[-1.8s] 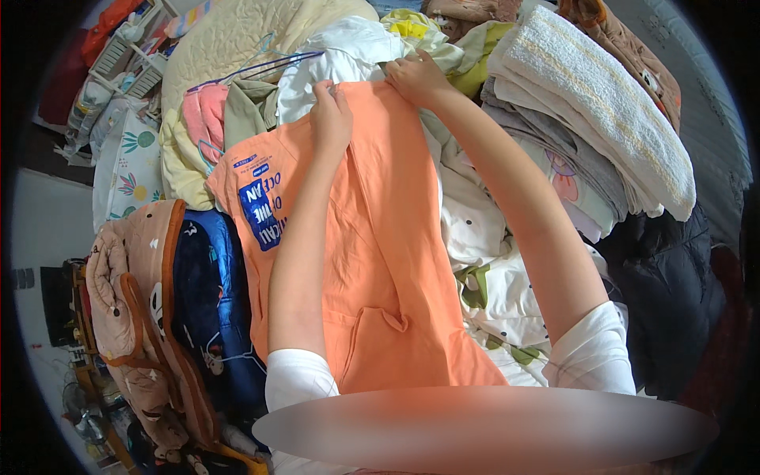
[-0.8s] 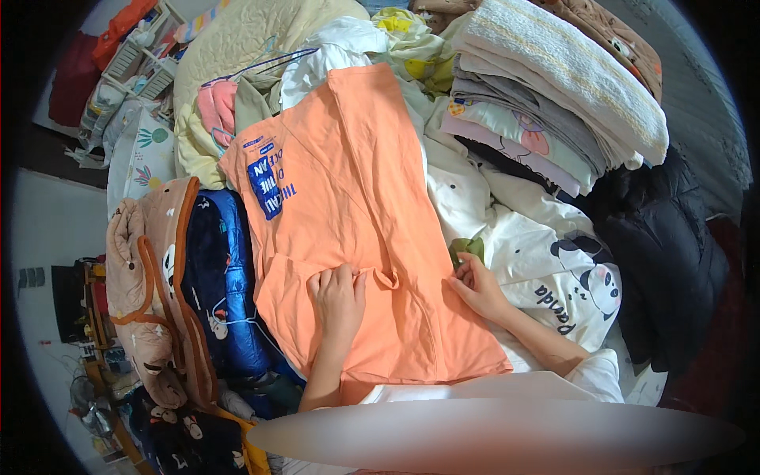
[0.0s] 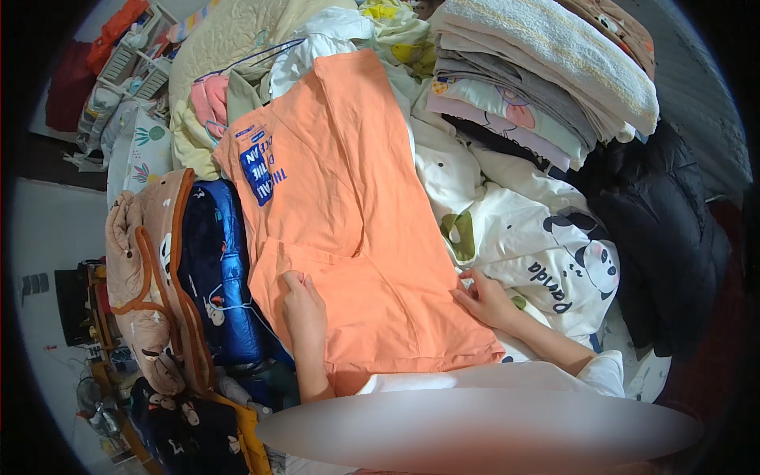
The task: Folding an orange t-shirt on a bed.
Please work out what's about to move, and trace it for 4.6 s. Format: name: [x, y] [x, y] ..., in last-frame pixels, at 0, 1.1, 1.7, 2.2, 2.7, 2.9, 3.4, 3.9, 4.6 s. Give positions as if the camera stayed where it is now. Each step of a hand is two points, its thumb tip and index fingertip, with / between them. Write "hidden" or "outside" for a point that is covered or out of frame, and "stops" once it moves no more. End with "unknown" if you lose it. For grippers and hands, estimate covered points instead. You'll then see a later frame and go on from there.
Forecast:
left hand: [306, 277]/[300, 281] [312, 282]/[299, 266] [349, 101]/[333, 79] [348, 91]/[314, 75] [349, 144]/[309, 108] [348, 272]/[320, 231] [333, 334]/[303, 303] [345, 360]/[355, 344] [335, 364]/[336, 337]
right hand: [454, 297]/[465, 278] [357, 229]/[348, 182] [350, 318]/[334, 272] [346, 345]/[329, 296] [384, 359]/[357, 307] [439, 369]/[423, 321] [491, 388]/[467, 361] [478, 376]/[462, 347] [489, 396]/[459, 383]

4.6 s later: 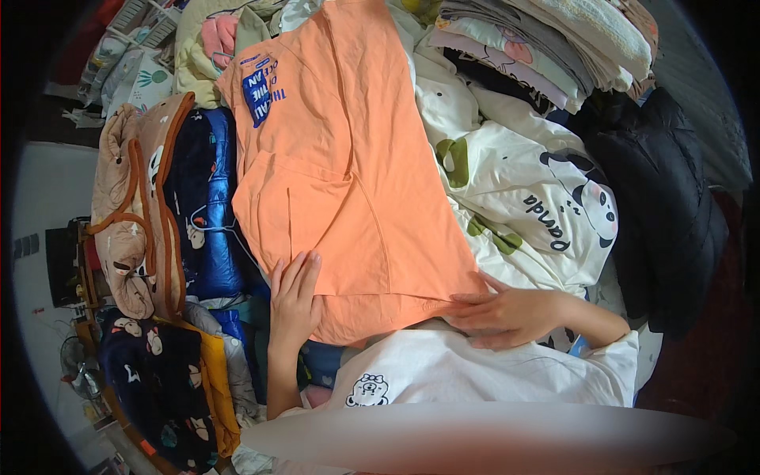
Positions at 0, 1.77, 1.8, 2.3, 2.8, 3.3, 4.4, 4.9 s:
left hand: [313, 292]/[317, 258] [301, 206]/[288, 181] [301, 207]/[288, 182] [317, 260]/[279, 231] [347, 240]/[360, 208] [388, 168]/[392, 165] [390, 139]/[375, 140] [385, 142]/[371, 139]
right hand: [481, 335]/[448, 317] [381, 176]/[384, 127] [380, 175]/[384, 126] [399, 195]/[405, 143] [415, 310]/[397, 251] [439, 322]/[435, 277] [487, 303]/[487, 292] [476, 300]/[482, 284]

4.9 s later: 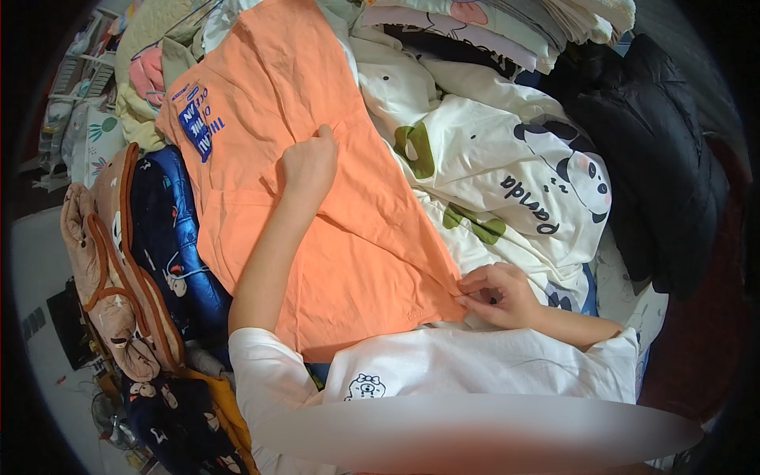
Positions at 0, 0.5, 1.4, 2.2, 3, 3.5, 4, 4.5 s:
left hand: [338, 142]/[322, 142] [337, 142]/[321, 141] [300, 152]/[285, 153] [335, 129]/[319, 105] [367, 111]/[351, 111] [377, 135]/[367, 102] [429, 294]/[452, 249] [446, 304]/[470, 283]
right hand: [462, 301]/[466, 285] [457, 313]/[451, 302] [452, 288]/[440, 261] [449, 284]/[452, 275] [445, 294]/[460, 283] [454, 301]/[458, 286] [459, 324]/[453, 310] [468, 336]/[478, 326]

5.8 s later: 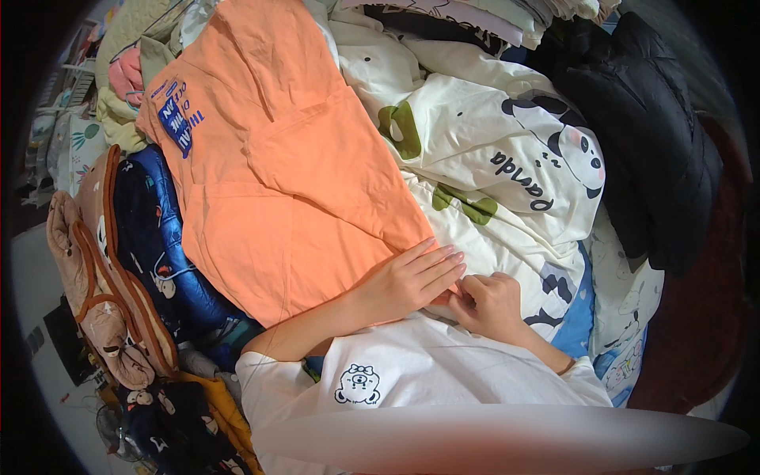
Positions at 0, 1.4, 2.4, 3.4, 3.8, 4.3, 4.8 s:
orange t-shirt: [291, 178] [289, 176] [290, 179] [276, 170] [276, 170] [270, 176] [274, 180]
left hand: [439, 292]/[460, 265] [451, 282]/[452, 274] [456, 288]/[455, 283] [458, 307]/[469, 268] [290, 267]/[238, 234] [312, 296]/[268, 276] [288, 291]/[272, 266]
right hand: [453, 298]/[469, 300] [471, 303]/[470, 295] [469, 298]/[474, 292] [432, 259]/[443, 248] [325, 227]/[294, 197] [263, 191]/[261, 162] [226, 200]/[233, 190]

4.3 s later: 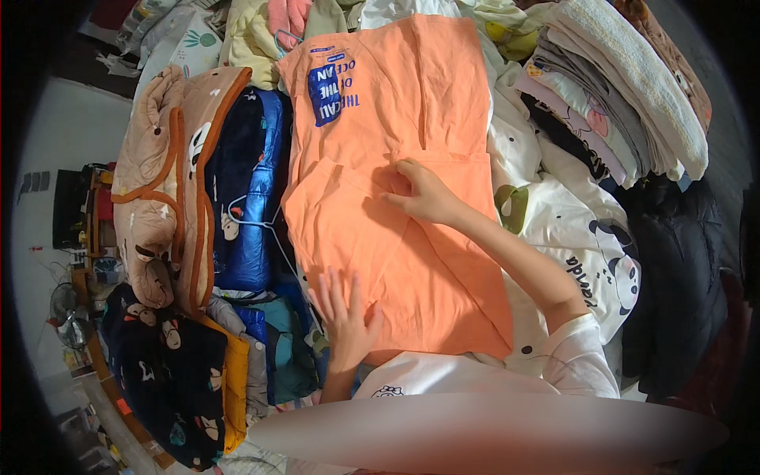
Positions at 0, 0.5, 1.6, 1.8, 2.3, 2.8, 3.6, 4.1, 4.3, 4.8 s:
orange t-shirt: [392, 188] [394, 193] [417, 189] [415, 184] [414, 169] [411, 163] [408, 155] [415, 151] [413, 157] [413, 156]
left hand: [379, 307]/[353, 271] [359, 293]/[359, 265] [349, 220]/[361, 203] [291, 108]/[289, 103] [278, 77]/[286, 64] [285, 63]/[283, 71] [282, 9]/[295, 13] [360, 10]/[357, 14] [381, 24]/[374, 26] [394, 30]/[383, 26]
right hand: [386, 198]/[391, 171] [346, 186]/[351, 180] [460, 200]/[467, 208] [460, 197]/[475, 177] [372, 176]/[384, 156] [379, 166]/[393, 158] [366, 197]/[381, 195] [407, 212]/[417, 223] [412, 218]/[425, 233] [406, 235]/[419, 242]

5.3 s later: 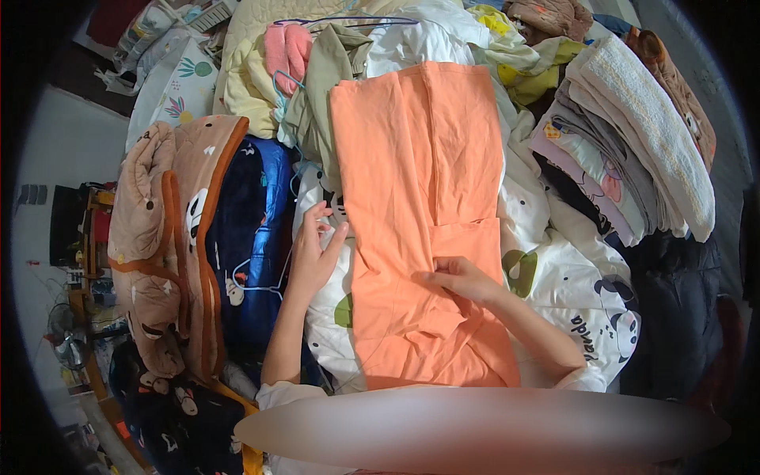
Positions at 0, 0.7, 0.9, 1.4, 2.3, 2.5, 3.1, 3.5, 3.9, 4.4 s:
orange t-shirt: [425, 228] [424, 215] stops
left hand: [343, 218]/[325, 199] [337, 94]/[330, 90] [342, 89]/[338, 87] [338, 86]/[335, 86] [373, 76]/[363, 75] [380, 79]/[370, 78] [367, 88]/[356, 80] [367, 86]/[358, 82] [365, 82]/[360, 79] [370, 78]/[360, 73]
right hand: [422, 273]/[431, 286] [422, 259]/[432, 280] [421, 263]/[426, 280] [422, 266]/[429, 283] [424, 256]/[431, 278] [421, 255]/[427, 277] [421, 255]/[429, 279] [423, 255]/[430, 279] [422, 254]/[432, 279] [420, 272]/[421, 287]

